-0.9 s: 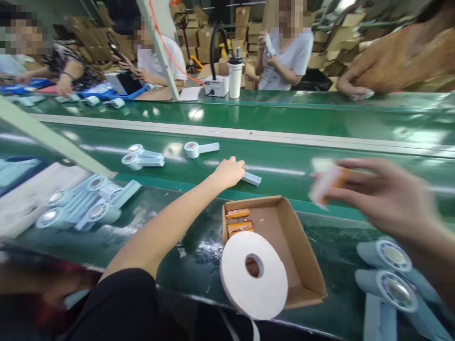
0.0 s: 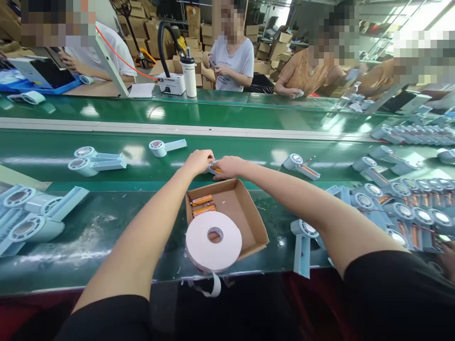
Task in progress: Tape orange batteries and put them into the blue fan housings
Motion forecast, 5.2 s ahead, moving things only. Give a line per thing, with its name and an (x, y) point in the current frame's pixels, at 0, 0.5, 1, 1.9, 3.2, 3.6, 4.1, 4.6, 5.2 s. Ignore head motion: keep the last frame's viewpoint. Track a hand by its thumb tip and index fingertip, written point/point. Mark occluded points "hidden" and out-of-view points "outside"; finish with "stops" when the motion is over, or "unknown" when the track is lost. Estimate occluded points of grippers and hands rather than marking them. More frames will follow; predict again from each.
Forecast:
white tape roll: (214, 240) (214, 237) (146, 228) (154, 238) (174, 267) (177, 270) (192, 266) (236, 317) (196, 216)
orange battery: (218, 170) (233, 177) (233, 177) (240, 173) (272, 170) stops
orange battery: (202, 200) (202, 200) (202, 200) (202, 200) (216, 208) (232, 236) (232, 250) (345, 198) (296, 177)
blue fan housing: (214, 168) (224, 185) stops
blue fan housing: (164, 147) (164, 147) (164, 147) (164, 147) (164, 147) (164, 147) (164, 147) (164, 147) (212, 144)
left hand: (210, 160)/(212, 161) (194, 262)/(216, 246) (153, 259)/(149, 230) (168, 261)/(159, 247) (163, 291)/(179, 271) (155, 294)/(183, 275) (163, 296)/(204, 278) (215, 324)/(230, 305) (210, 154)/(210, 149)
right hand: (214, 179)/(212, 173) (243, 194)/(237, 197) (209, 194)/(212, 203) (240, 170)/(241, 165) (213, 207)/(208, 209) (226, 254)/(226, 244) (228, 266)/(223, 248) (325, 199)/(317, 180) unknown

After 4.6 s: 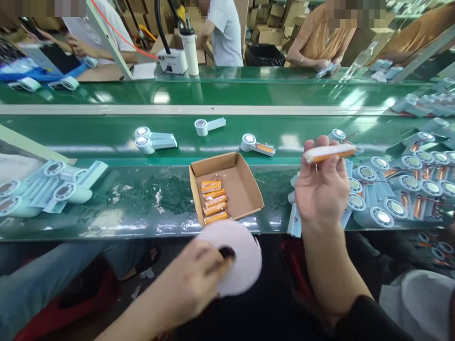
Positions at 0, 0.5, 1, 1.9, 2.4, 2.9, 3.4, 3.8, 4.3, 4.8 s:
white tape roll: (229, 256) (196, 182) (196, 182) (196, 182) (196, 182) (196, 182) (196, 182) (183, 198) (189, 198) (180, 211)
orange battery: (330, 153) (285, 137) (255, 126) (222, 137) (229, 137) (236, 137) (243, 136) (250, 142) stops
blue fan housing: (208, 126) (211, 115) (214, 139) (216, 134) (223, 135) (226, 142) (238, 134) stops
left hand: (213, 262)/(225, 249) (210, 130)/(210, 125) (207, 145)/(210, 148) (226, 134)/(224, 135) (232, 136)/(230, 135) (232, 136)/(233, 140) (215, 149)/(220, 143) (179, 216)/(189, 198) (182, 221)/(188, 204) (169, 231)/(176, 217)

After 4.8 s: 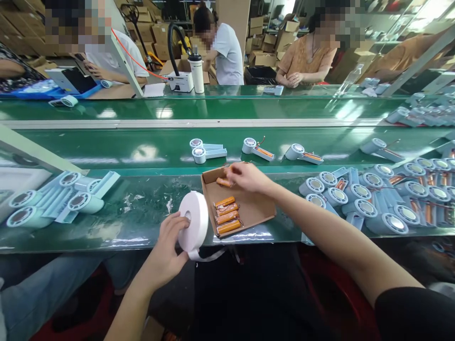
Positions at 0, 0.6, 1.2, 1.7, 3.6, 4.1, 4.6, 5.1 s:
white tape roll: (193, 221) (206, 241) (218, 240) (227, 266) (170, 227) stops
orange battery: hidden (248, 223) (265, 232) (365, 182) hidden (264, 153) (266, 153) (270, 159)
orange battery: (225, 182) (236, 183) stops
blue fan housing: (205, 154) (205, 154) (205, 154) (205, 154) (249, 158) (254, 157) (255, 155) (259, 157)
left hand: (182, 242)/(190, 227) (190, 258)/(209, 251) (201, 256)/(220, 254) (219, 274)/(227, 257) (240, 161)/(238, 160) (246, 159)/(246, 156) (248, 153)/(248, 154) (211, 182)/(210, 176)
right hand: (225, 177)/(226, 180) (239, 239)/(231, 222) (255, 243)/(251, 239) (329, 183)/(325, 172) unknown

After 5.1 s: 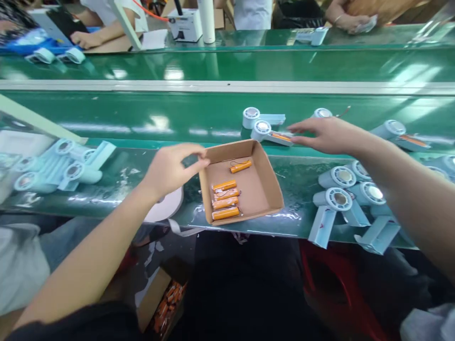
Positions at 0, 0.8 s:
white tape roll: (164, 204) (173, 218)
orange battery: (240, 167) (222, 205)
left hand: (208, 164)/(209, 156) (169, 241)/(179, 228)
right hand: (289, 142)/(282, 136) (221, 210)/(221, 204)

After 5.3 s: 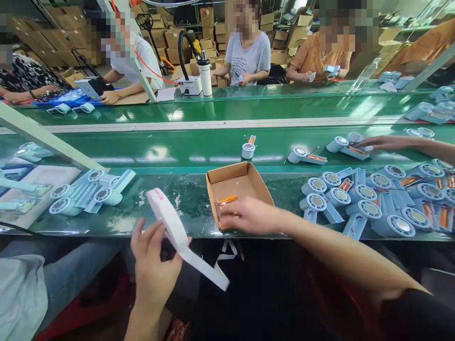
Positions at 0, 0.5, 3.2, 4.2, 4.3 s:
white tape roll: (167, 218) (192, 220) (185, 205) stops
orange battery: (227, 200) (235, 188) (278, 144) (246, 149) (245, 149)
blue fan housing: hidden hidden (210, 150) (222, 144) (221, 144)
left hand: (178, 239)/(168, 223) (190, 240)/(193, 224) (204, 159)/(209, 161) (220, 144)/(223, 140) (216, 150)/(216, 146)
right hand: (220, 231)/(219, 231) (233, 179)/(225, 170) (274, 149)/(283, 140) (228, 159)/(225, 156) (227, 174)/(224, 172)

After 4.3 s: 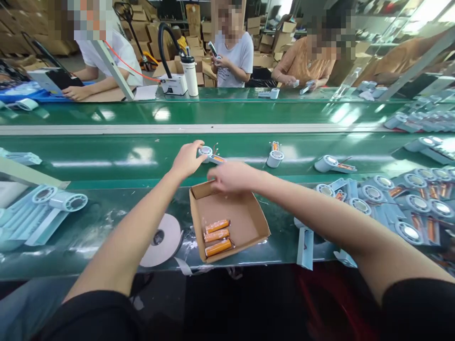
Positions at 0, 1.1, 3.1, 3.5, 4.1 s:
white tape roll: (160, 239) (174, 251) (143, 246) stops
orange battery: (217, 225) (231, 237) hidden (259, 169) (219, 150)
blue fan housing: (210, 154) (226, 159) (226, 159) (226, 159) hidden
blue fan housing: (68, 202) (68, 202) (74, 202) (198, 159) (214, 160)
left hand: (204, 159)/(205, 154) (185, 268)/(182, 255) (94, 198)/(104, 188) (199, 160)/(197, 152) (208, 165)/(209, 167)
right hand: (217, 187)/(213, 185) (228, 251)/(219, 218) unknown

